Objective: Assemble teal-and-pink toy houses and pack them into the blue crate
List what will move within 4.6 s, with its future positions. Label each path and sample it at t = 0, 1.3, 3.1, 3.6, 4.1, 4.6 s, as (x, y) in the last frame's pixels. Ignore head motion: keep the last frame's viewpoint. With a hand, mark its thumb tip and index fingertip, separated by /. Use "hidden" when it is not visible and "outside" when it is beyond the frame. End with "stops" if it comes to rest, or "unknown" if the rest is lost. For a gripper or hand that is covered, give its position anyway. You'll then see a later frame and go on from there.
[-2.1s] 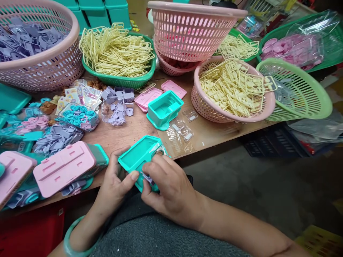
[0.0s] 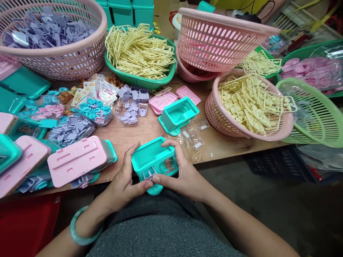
teal toy house body: (154, 163) (155, 157) (153, 149) (152, 152) (151, 158) (144, 172)
purple dispenser piece: (150, 174) (153, 177) (152, 167) (144, 151) (144, 162) (133, 172)
left hand: (148, 179)/(137, 144) (153, 182)/(142, 147) (151, 175)/(131, 136) (139, 148)/(135, 136) (143, 159)/(138, 142) (126, 166)/(129, 147)
right hand: (151, 178)/(161, 147) (152, 183)/(147, 171) (161, 166)/(160, 140) (153, 153)/(155, 130) (154, 167)/(158, 138) (137, 117)/(132, 114)

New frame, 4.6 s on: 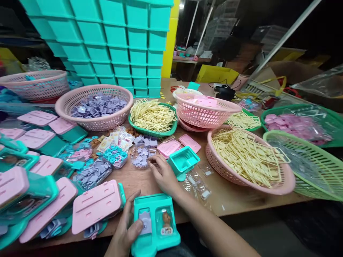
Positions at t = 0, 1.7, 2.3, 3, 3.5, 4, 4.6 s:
teal toy house body: (155, 223) hidden (142, 208) (140, 203) (141, 204) (142, 203) (148, 202)
purple dispenser piece: (145, 223) hidden (150, 209) (151, 199) (150, 196) (152, 196) (162, 204)
right hand: (150, 163)/(146, 160) (107, 158)/(108, 161) (137, 150)/(132, 151) (129, 159)/(129, 161) (125, 157)/(126, 158) (151, 178)/(152, 182) (170, 205)/(169, 209)

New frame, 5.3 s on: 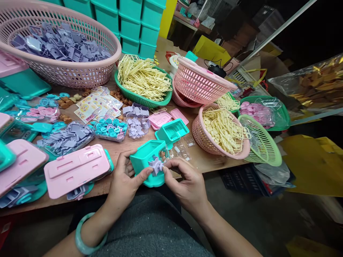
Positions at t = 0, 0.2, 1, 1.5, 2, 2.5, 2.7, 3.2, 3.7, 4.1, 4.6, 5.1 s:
teal toy house body: (150, 162) (150, 162) (150, 165) (148, 155) (154, 154) (147, 152) stops
purple dispenser piece: (156, 166) (157, 167) (152, 178) (149, 170) hidden hidden hidden hidden hidden hidden hidden hidden
bunch of pale yellow parts frames: hidden hidden hidden hidden hidden hidden hidden (182, 136) (210, 154) (201, 143) (204, 142) (211, 135)
left hand: (152, 166)/(137, 153) (153, 168)/(137, 154) (155, 180)/(140, 154) (147, 168)/(140, 140) (152, 161)/(154, 134) (157, 148)/(167, 127) (163, 142)/(166, 122) (196, 126)/(186, 119) (212, 144)/(213, 142) (202, 137)/(204, 132) (222, 136)/(210, 129) (216, 129)/(211, 122)
right hand: (165, 168)/(163, 171) (166, 170)/(162, 174) (160, 185)/(159, 188) (185, 158)/(185, 156) (187, 129)/(181, 122) unknown

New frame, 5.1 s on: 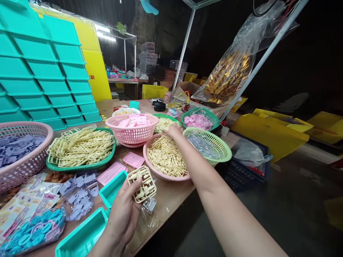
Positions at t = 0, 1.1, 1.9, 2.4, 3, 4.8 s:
bunch of pale yellow parts frames: (142, 184) (54, 237) outside outside outside outside
sticker sheet packet: hidden hidden (14, 220) outside outside (42, 236)
left hand: (142, 177)/(141, 169) (46, 226)/(55, 207) outside outside outside outside/(7, 236)
right hand: (163, 130)/(167, 128) (85, 189)/(79, 181) (15, 233)/(3, 223) outside (49, 202)/(47, 199) (86, 181)/(83, 184)

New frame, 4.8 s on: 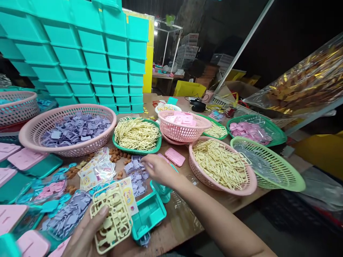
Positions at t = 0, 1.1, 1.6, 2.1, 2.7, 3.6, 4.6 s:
teal toy house body: (148, 216) (148, 216) (148, 216) (148, 216) (148, 216) (148, 216) (142, 212)
bunch of pale yellow parts frames: (111, 217) hidden hidden (91, 188) (82, 214) (135, 196) (140, 206)
sticker sheet packet: (127, 196) hidden hidden (109, 180) (100, 187) hidden hidden

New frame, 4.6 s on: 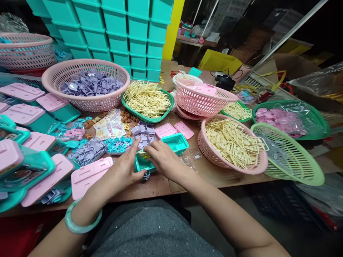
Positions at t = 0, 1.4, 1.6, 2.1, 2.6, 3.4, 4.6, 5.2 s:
teal toy house body: (145, 163) (152, 166) (152, 166) (146, 177) (141, 177) (142, 179) (156, 181) (163, 203)
purple dispenser piece: (145, 177) (145, 177) (145, 177) hidden hidden hidden (146, 175) (153, 201)
bunch of pale yellow parts frames: (144, 155) (152, 162) (152, 162) hidden hidden hidden hidden hidden
pink roof lid: (166, 131) (167, 127) (162, 139) (155, 163) (150, 164) (148, 166) (151, 162) (160, 174)
left hand: (145, 170)/(145, 140) (152, 141)/(147, 129) (158, 136)/(154, 122) (131, 143)/(140, 134) (141, 157)/(146, 144) (141, 167)/(149, 152) (153, 191)/(148, 166) (155, 228)/(156, 185)
right hand: (149, 156)/(144, 153) (179, 123)/(173, 123) (166, 148)/(165, 144) (155, 175)/(150, 153) (152, 175)/(144, 153) (155, 179)/(140, 155) (162, 196)/(168, 155) (166, 197)/(174, 177)

